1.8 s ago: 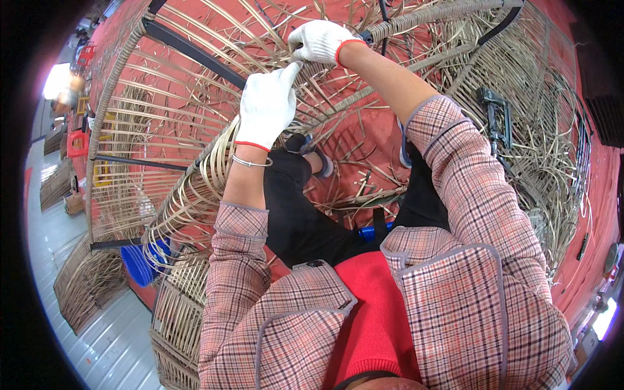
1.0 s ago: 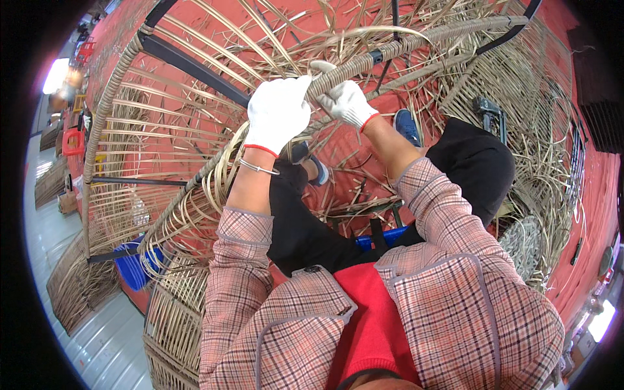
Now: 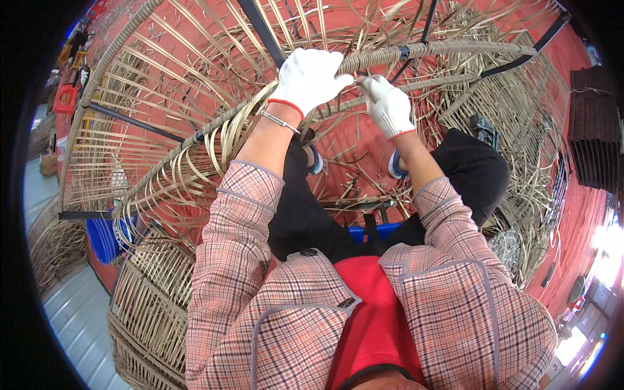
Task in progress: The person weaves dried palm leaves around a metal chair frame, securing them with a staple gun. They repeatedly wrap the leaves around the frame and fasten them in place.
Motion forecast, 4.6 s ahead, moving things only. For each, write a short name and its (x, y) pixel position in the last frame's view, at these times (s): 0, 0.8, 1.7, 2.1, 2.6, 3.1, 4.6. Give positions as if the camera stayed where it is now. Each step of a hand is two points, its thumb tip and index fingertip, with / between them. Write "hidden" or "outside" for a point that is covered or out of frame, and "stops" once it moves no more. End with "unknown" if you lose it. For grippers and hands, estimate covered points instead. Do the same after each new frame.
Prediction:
metal chair frame with woven strips: (275, 54) (262, 69) (271, 71) (272, 71) (268, 72) (258, 56) (271, 55)
dried palm leaf strip: (359, 82) (326, 125) (325, 131) (331, 123) (340, 101) (342, 48) (348, 87)
left hand: (343, 76)/(335, 61) (344, 82)/(339, 63) (349, 85)/(346, 67) (353, 84)/(350, 64) (343, 96)/(344, 54) (314, 74)/(312, 73) (347, 69)/(338, 60)
right hand: (364, 90)/(359, 83) (330, 116)/(329, 119) (326, 126)/(330, 128) (336, 117)/(335, 115) (340, 116)/(335, 105) (325, 63)/(323, 57) (362, 83)/(362, 76)

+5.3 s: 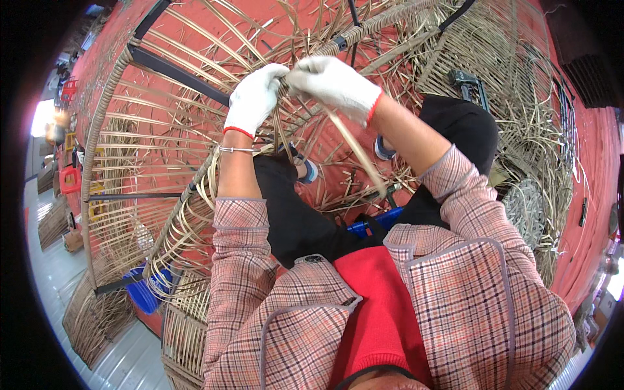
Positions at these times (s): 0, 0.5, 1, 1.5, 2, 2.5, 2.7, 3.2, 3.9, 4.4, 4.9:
metal chair frame with woven strips: (216, 96) (215, 91) (208, 105) (210, 107) (217, 104) (223, 99) (225, 98) (223, 98) (235, 105) (246, 115) (253, 115)
dark staple gun: (468, 88) (468, 88) (468, 88) (465, 85) (448, 79) (340, 118) (338, 116) (342, 118) (448, 107) (462, 174) (462, 174)
dried palm leaf strip: (346, 136) (298, 19) (273, 129) (228, 73) (276, 105) (282, 104) (283, 102) (285, 104) (314, 119) (325, 135) (325, 135)
left hand: (278, 81)/(280, 73) (282, 66)/(275, 65) (267, 70)/(274, 71) (272, 64)/(279, 69) (280, 58)/(286, 61) (282, 53)/(285, 57) (282, 51)/(285, 56) (280, 53)/(285, 57) (303, 78)/(299, 65) (315, 85)/(307, 71) (320, 93)/(313, 79)
right hand: (287, 77)/(296, 91) (382, 19)/(373, 26) (466, 129)/(473, 122) (462, 103)/(474, 92) (433, 109)/(441, 88) (352, 132)/(348, 104) (349, 132)/(346, 105) (354, 120)/(346, 107) (446, 121)/(456, 110) (415, 78)/(414, 61) outside

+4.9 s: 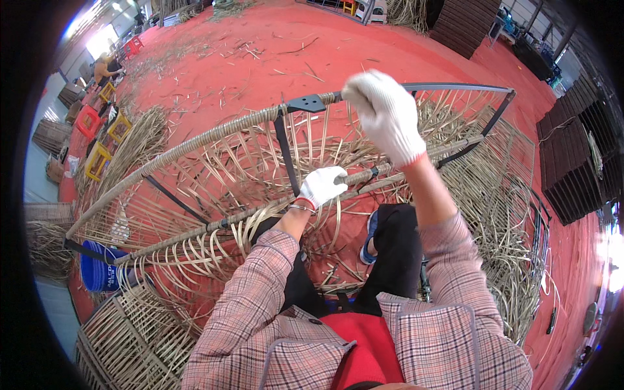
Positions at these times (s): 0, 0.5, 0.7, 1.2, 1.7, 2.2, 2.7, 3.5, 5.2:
metal chair frame with woven strips: (293, 180) (295, 189) (296, 186) (300, 188) (303, 194) (304, 195) (303, 189) (303, 190) (307, 192)
dried palm leaf strip: hidden (331, 82) (330, 84) (380, 93) (330, 83) (350, 106) (418, 153) (465, 119) (405, 101)
left hand: (345, 187)/(343, 176) (331, 127)/(328, 99) (329, 108)/(331, 86) (317, 113)/(326, 93) (325, 124)/(322, 90) (336, 106)/(333, 91) (333, 99)/(331, 85) (318, 117)/(327, 98) (335, 114)/(336, 99)
right hand: (348, 91)/(349, 89) (318, 84)/(336, 86) (318, 85)/(337, 85) (328, 116)/(331, 106) (334, 75)/(340, 78) (324, 77)/(333, 73) (478, 228)/(479, 223) (398, 164)/(396, 143) (351, 137)/(348, 144)

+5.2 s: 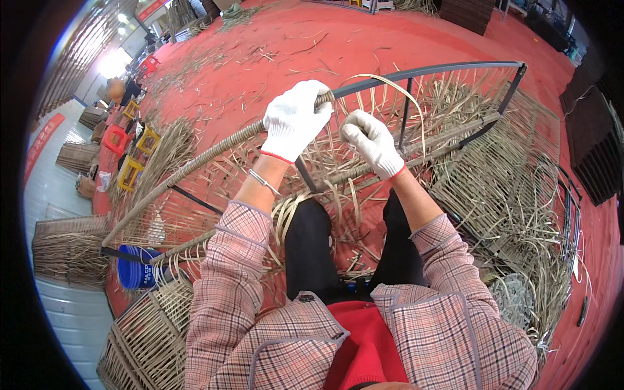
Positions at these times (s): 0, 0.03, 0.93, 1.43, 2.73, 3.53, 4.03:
dried palm leaf strip: (390, 83) (389, 82) (383, 80) (383, 81) (379, 58) (449, 63) (439, 71)
right hand: (342, 125)/(342, 131) (341, 125)/(341, 130) (333, 123)/(333, 129) (333, 121)/(331, 127) (395, 41)/(410, 47) (518, 163)/(526, 140) (344, 115)/(343, 115)

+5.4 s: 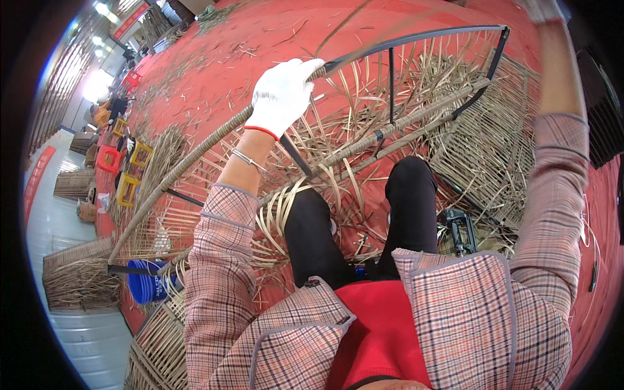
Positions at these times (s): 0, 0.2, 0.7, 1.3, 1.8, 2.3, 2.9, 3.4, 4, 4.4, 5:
metal chair frame with woven strips: (302, 166) (303, 164) (305, 163) (312, 162) (293, 159) (284, 157) (278, 152) (281, 155) (281, 155) (282, 154) (278, 158)
dried palm leaf strip: hidden (498, 17) (410, 47) (329, 101) (331, 118) (336, 125) (333, 149) (324, 170) (319, 170) (318, 169) (347, 187)
left hand: (309, 82)/(318, 62) (305, 84)/(316, 62) (300, 94)/(312, 70) (311, 112)/(308, 95) (343, 135)/(339, 129) (337, 135)/(334, 141) (343, 147)/(337, 132) (343, 150)/(339, 136) (342, 150)/(337, 136) (343, 150)/(338, 136) (341, 154)/(328, 129)

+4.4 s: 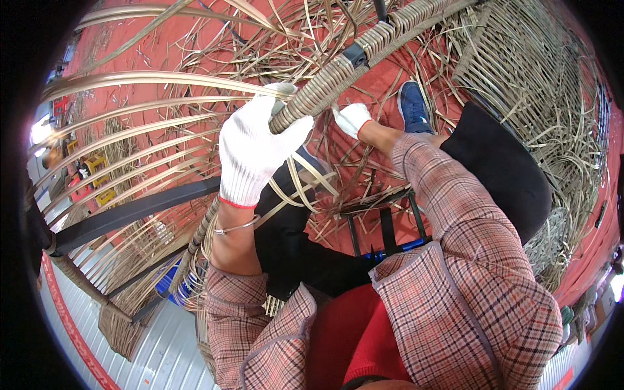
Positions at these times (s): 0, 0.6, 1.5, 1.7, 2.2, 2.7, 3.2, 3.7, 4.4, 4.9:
metal chair frame with woven strips: (203, 188) (203, 186) (223, 152) (222, 146) (211, 147) (206, 148) (195, 140) (199, 137) (206, 140) (209, 143)
dried palm leaf strip: (285, 96) (333, 110) (285, 89) (289, 86) (285, 79) (271, 67) (241, 72) (261, 85) (271, 75) (272, 50)
left hand: (306, 121)/(289, 88) (306, 123)/(266, 76) (311, 122)/(296, 89) (311, 116)/(295, 82) (304, 118)/(285, 76) (284, 93)/(271, 80) (274, 89)/(251, 72) (279, 95)/(261, 75) (291, 96)/(261, 75) (292, 91)/(275, 72)
right hand: (339, 114)/(340, 109) (337, 118)/(339, 114) (286, 91)/(289, 85) (288, 87)/(287, 81) (283, 79)/(279, 71) (271, 69)/(274, 57) (241, 66)/(235, 58) (238, 79)/(244, 70) (249, 55)/(250, 51) (277, 50)/(279, 37)

